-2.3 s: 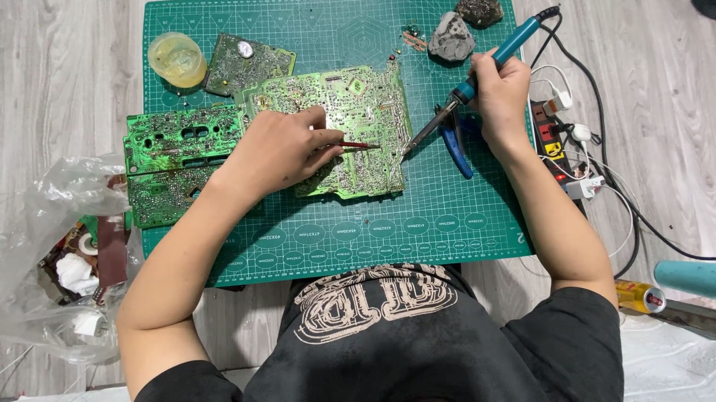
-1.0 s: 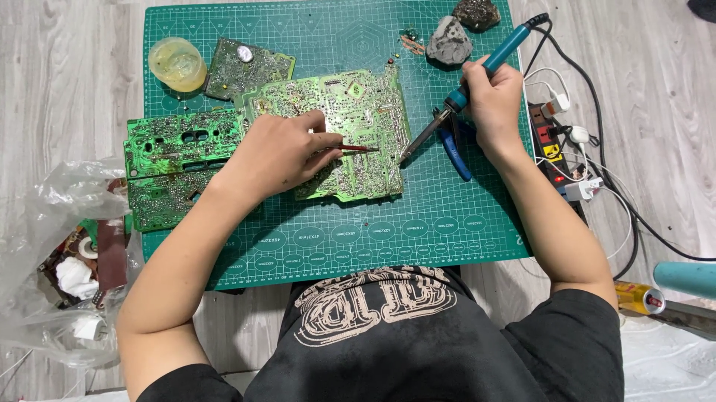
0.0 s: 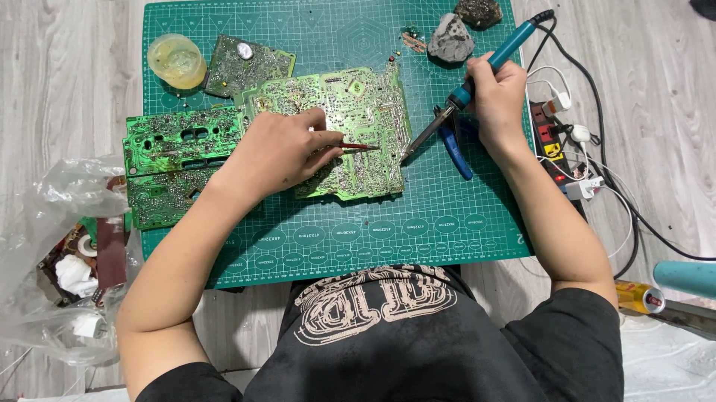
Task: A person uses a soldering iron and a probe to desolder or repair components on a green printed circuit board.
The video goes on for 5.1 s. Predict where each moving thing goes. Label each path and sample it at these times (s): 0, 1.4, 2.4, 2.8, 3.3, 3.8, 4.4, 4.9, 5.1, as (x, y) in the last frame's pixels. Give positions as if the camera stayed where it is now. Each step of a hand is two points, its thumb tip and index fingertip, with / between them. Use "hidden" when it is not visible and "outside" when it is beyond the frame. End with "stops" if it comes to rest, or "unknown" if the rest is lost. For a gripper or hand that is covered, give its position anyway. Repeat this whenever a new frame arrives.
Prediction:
teal soldering iron: (464, 95) (477, 86) (461, 97) stops
right hand: (475, 62)/(469, 72) (491, 52)/(488, 69) (469, 62)/(467, 81) (471, 63)/(468, 81) (470, 62)/(468, 81) (473, 63)/(471, 81) (467, 68)/(467, 85) (472, 63)/(471, 81) (466, 66)/(466, 83)

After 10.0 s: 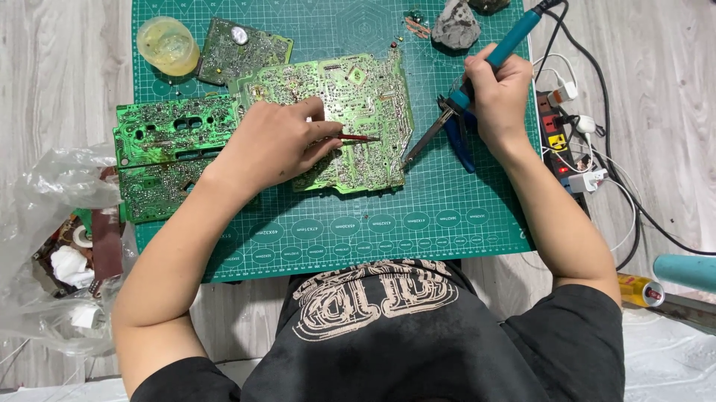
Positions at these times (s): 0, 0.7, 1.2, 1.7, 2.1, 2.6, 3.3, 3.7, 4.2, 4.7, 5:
teal soldering iron: (462, 98) (459, 94) (459, 94) (464, 89) (467, 87) (462, 88) (461, 88) (465, 84) stops
right hand: (472, 61)/(467, 76) (466, 58)/(465, 77) (466, 59)/(463, 77) (472, 52)/(472, 73) (479, 49)/(476, 69) (471, 50)/(471, 70) (471, 50)/(471, 70) (478, 47)/(476, 65) stops

